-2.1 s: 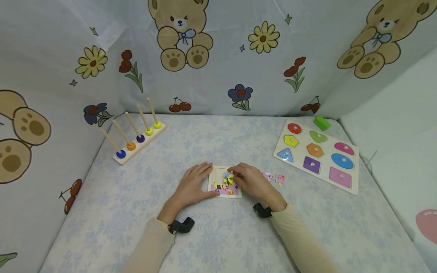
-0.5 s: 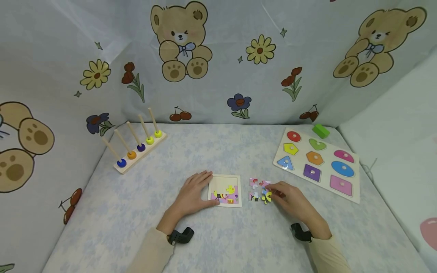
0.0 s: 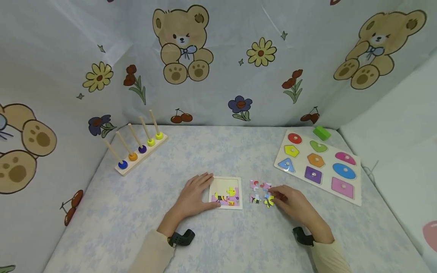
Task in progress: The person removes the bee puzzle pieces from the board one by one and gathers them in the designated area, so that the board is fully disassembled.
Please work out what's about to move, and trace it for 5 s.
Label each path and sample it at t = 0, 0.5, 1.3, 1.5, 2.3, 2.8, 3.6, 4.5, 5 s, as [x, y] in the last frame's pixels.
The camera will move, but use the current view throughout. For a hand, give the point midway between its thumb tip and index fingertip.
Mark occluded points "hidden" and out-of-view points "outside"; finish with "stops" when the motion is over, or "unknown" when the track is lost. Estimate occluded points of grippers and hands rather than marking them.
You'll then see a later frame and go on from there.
puzzle piece with yellow bee face: [233, 192] [233, 192] [233, 192] [233, 192] [233, 191] [232, 191] [234, 190] [241, 188] [254, 187]
right hand: [274, 198] [274, 199] [253, 191] [248, 190] [236, 193] [236, 193] [236, 193] [245, 191] [257, 190]

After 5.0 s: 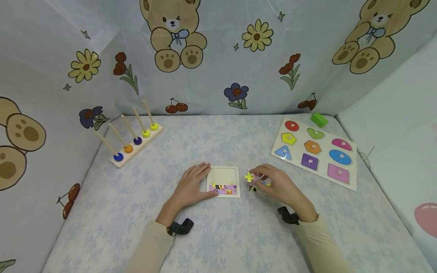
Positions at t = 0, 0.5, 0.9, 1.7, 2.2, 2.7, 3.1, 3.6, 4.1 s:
puzzle piece with yellow bee face: [251, 177] [264, 180] [273, 185] [277, 190] stops
right hand: [254, 180] [268, 183] [279, 187] [282, 193] [279, 187] [258, 181] [242, 181] [227, 184] [218, 186]

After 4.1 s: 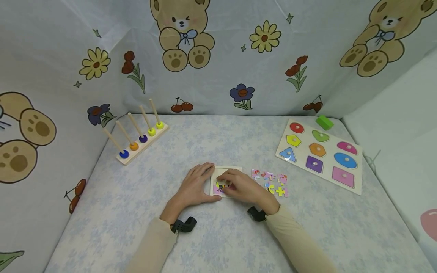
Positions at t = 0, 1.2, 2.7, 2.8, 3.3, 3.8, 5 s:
pink corner puzzle piece with bee tail: [218, 188] [218, 188] [219, 187] [219, 187] [220, 186] [224, 186] [253, 197]
right hand: [222, 186] [222, 186] [223, 184] [224, 184] [224, 184] [227, 184] [257, 196]

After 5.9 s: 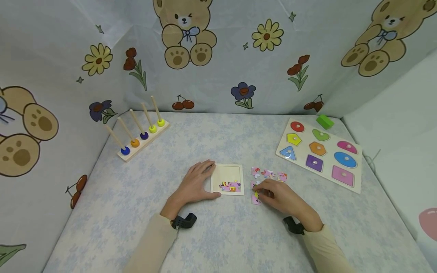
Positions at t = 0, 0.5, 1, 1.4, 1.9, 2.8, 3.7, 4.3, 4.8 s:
pink edge puzzle piece with bee belly: [226, 187] [226, 187] [226, 186] [227, 187] [226, 187] [226, 187] [239, 184] [255, 186] [264, 191]
right hand: [259, 195] [244, 188] [231, 185] [232, 187] [232, 187] [232, 188] [247, 186] [262, 189] [272, 193]

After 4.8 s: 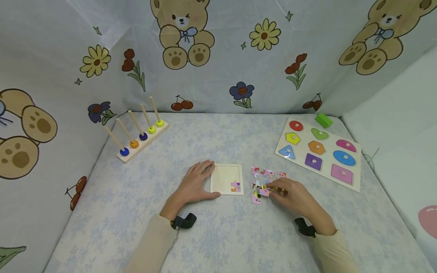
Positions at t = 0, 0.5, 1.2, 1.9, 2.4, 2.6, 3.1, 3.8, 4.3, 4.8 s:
pink edge puzzle piece with bee belly: [264, 190] [270, 197] [269, 199] hidden hidden hidden hidden hidden hidden hidden
right hand: [271, 193] [277, 200] [273, 196] [249, 186] [241, 187] stops

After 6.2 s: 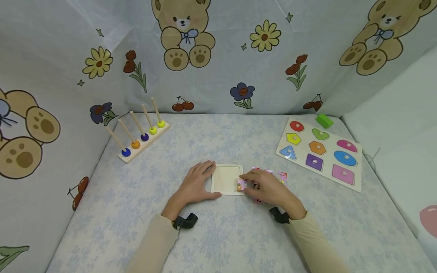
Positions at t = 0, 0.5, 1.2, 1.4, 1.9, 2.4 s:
pink corner puzzle piece with orange honeypot: [242, 185] [256, 188] [271, 194] [275, 196] [280, 200] [283, 201]
right hand: [245, 186] [260, 189] [278, 195] [282, 198] [285, 201] [288, 203]

